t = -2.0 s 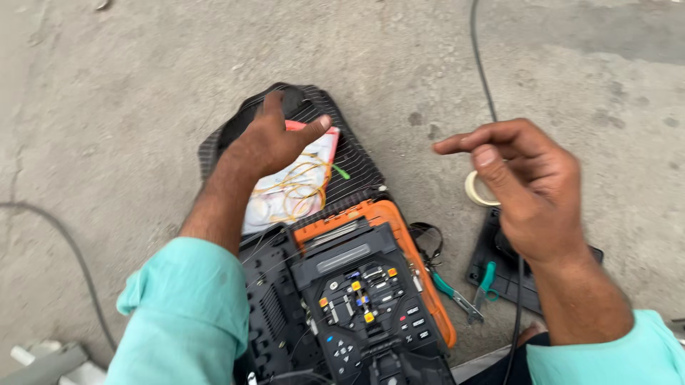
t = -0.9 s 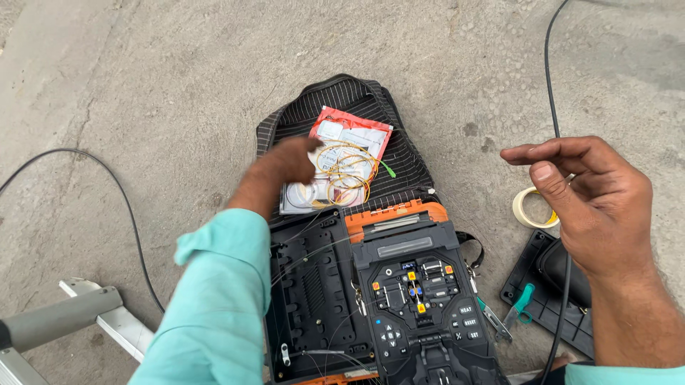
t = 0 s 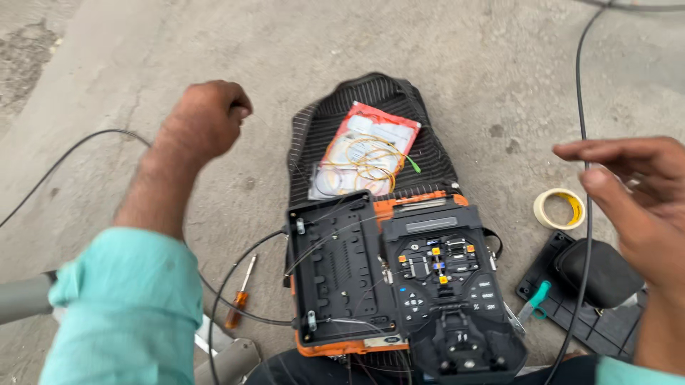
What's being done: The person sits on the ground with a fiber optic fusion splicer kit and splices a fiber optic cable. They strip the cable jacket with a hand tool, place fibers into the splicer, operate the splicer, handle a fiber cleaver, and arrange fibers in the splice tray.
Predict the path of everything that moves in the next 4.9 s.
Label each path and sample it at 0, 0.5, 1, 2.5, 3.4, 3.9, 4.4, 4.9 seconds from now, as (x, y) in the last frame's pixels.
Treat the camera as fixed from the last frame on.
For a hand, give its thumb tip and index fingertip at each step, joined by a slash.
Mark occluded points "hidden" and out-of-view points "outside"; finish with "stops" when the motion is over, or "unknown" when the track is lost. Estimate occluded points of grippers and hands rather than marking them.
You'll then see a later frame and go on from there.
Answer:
thin pink optical fiber: hidden (273, 206) (239, 207) (236, 198) hidden hidden hidden outside
left hand: (247, 110)/(251, 107) (203, 173)/(209, 159) (181, 201)/(166, 154) (218, 195)/(228, 187) outside unknown
right hand: (586, 166)/(592, 151) (274, 204)/(272, 179) (249, 205)/(249, 193) (245, 198)/(250, 193) outside unknown

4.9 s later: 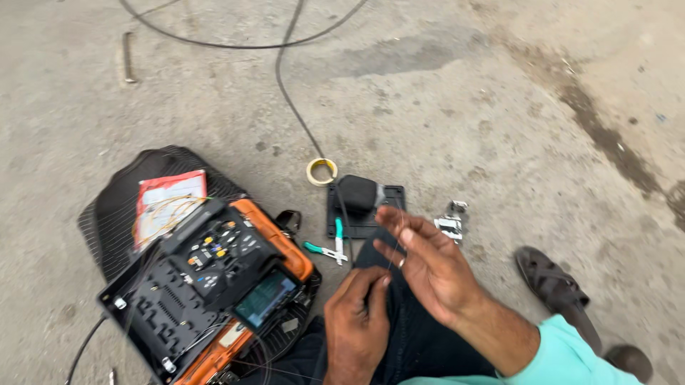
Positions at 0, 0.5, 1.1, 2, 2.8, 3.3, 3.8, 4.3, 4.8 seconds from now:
green-handled fiber stripper: hidden hidden hidden (527, 238) (433, 330) (435, 323) (440, 322) (453, 307) (501, 289)
thin pink optical fiber: (391, 265) (477, 199) (442, 264) (414, 288) (405, 324) (407, 334) (420, 337) (435, 360) (439, 345)
left hand: (376, 280)/(376, 276) (390, 287)/(377, 259) (419, 283)/(419, 281) (401, 302)/(401, 298) (403, 338)/(398, 339) (400, 351)/(395, 350) (415, 352)/(408, 357) (426, 370)/(417, 372) (430, 353)/(426, 358)
right hand: (407, 237)/(399, 227) (490, 191)/(487, 187) (528, 215)/(517, 213) (510, 241)/(530, 230) (429, 363)/(405, 340) (432, 354)/(413, 335) (417, 342)/(418, 329) (427, 323)/(432, 318) (450, 340)/(480, 313)

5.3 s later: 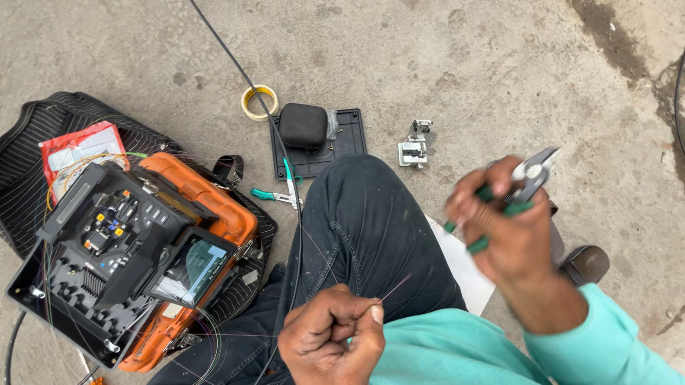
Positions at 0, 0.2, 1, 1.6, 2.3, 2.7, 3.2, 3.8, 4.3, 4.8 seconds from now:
green-handled fiber stripper: (512, 195) (492, 172) (443, 232) stops
silver fiber cleaver: (414, 148) (414, 148) (428, 139) (384, 222) (379, 249) (383, 248) (378, 249) (375, 250) (376, 249) (381, 241)
thin pink optical fiber: (389, 294) (391, 283) (374, 250) (361, 274) (354, 273) (353, 280) (352, 274) (350, 273) (358, 276) hidden
left hand: (374, 307)/(368, 312) (375, 296)/(372, 292) (358, 266)/(352, 253) (356, 287)/(349, 273) (362, 299)/(353, 280) (357, 294)/(335, 268) (353, 282)/(337, 269) (352, 282)/(346, 251) (355, 285)/(361, 267) (357, 282)/(348, 233)
right hand: (464, 201)/(498, 191) (462, 158)/(467, 156) (409, 151)/(426, 115) (397, 238)/(368, 185) (392, 285)/(371, 216) (385, 264)/(373, 217) (387, 275)/(365, 213) (388, 291)/(360, 211) (389, 290)/(362, 206) (382, 279)/(369, 207)

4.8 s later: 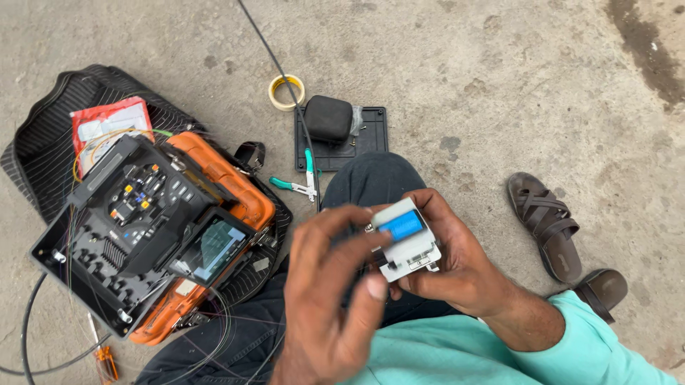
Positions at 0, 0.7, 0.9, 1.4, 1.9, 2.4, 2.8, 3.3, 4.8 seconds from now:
silver fiber cleaver: (405, 240) (420, 240) (427, 237) (431, 222) (465, 196) (441, 165) (448, 155) stops
thin pink optical fiber: hidden hidden hidden (435, 228) (428, 236) (345, 203) (333, 194) (222, 213) (154, 153)
left hand: (384, 277)/(378, 226) (446, 270)/(430, 218) (451, 270)/(437, 211) (429, 230)/(412, 198) (409, 245)/(408, 241) (337, 224)/(339, 216) (322, 217)/(328, 208) (223, 237)/(218, 222) (113, 160)/(109, 152)
right hand: (403, 278)/(395, 204) (416, 281)/(420, 181) (426, 272)/(428, 187) (468, 261)/(446, 176) (487, 225)/(477, 151) (413, 171)/(449, 135) (359, 209)/(345, 183) (242, 237)/(230, 226) (162, 152)/(159, 150)

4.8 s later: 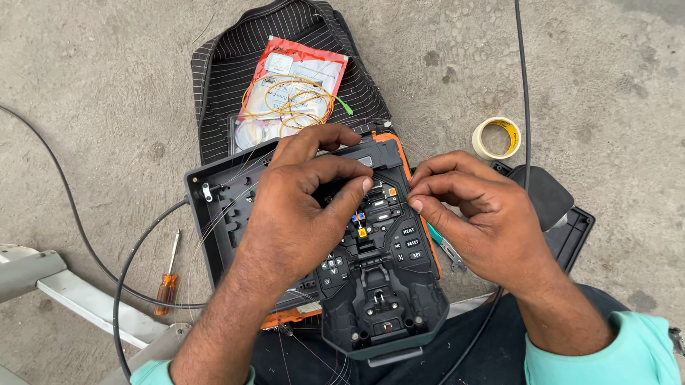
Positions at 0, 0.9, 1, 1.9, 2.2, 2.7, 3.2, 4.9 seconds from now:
black fusion splicer: (364, 230) (364, 230) (364, 230) (362, 230) (363, 228) (352, 250) stops
left hand: (365, 188)/(366, 172) (367, 192)/(365, 179) (366, 201)/(366, 187) (358, 301)/(344, 278) (335, 208)/(327, 186) outside outside unknown
right hand: (418, 204)/(411, 195) (415, 207)/(413, 194) (416, 208)/(414, 196) (419, 210)/(418, 195) (420, 211)/(418, 196) (442, 202)/(442, 181) (575, 307)/(563, 280) outside

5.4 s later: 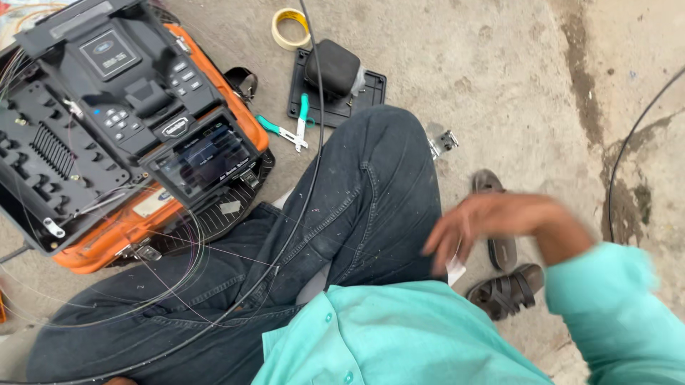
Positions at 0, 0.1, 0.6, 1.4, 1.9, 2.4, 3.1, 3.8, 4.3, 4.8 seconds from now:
black fusion splicer: (123, 75) (123, 75) (123, 75) (123, 75) (134, 65) (126, 62) stops
right hand: (458, 189)/(440, 209) (483, 161)/(458, 165) (501, 124)/(398, 117) (299, 165)/(301, 104) (248, 149)/(236, 133) (280, 127)/(270, 103) (300, 232)/(291, 221) (293, 262)/(262, 255) (244, 297)/(206, 268) (256, 260)/(212, 228)

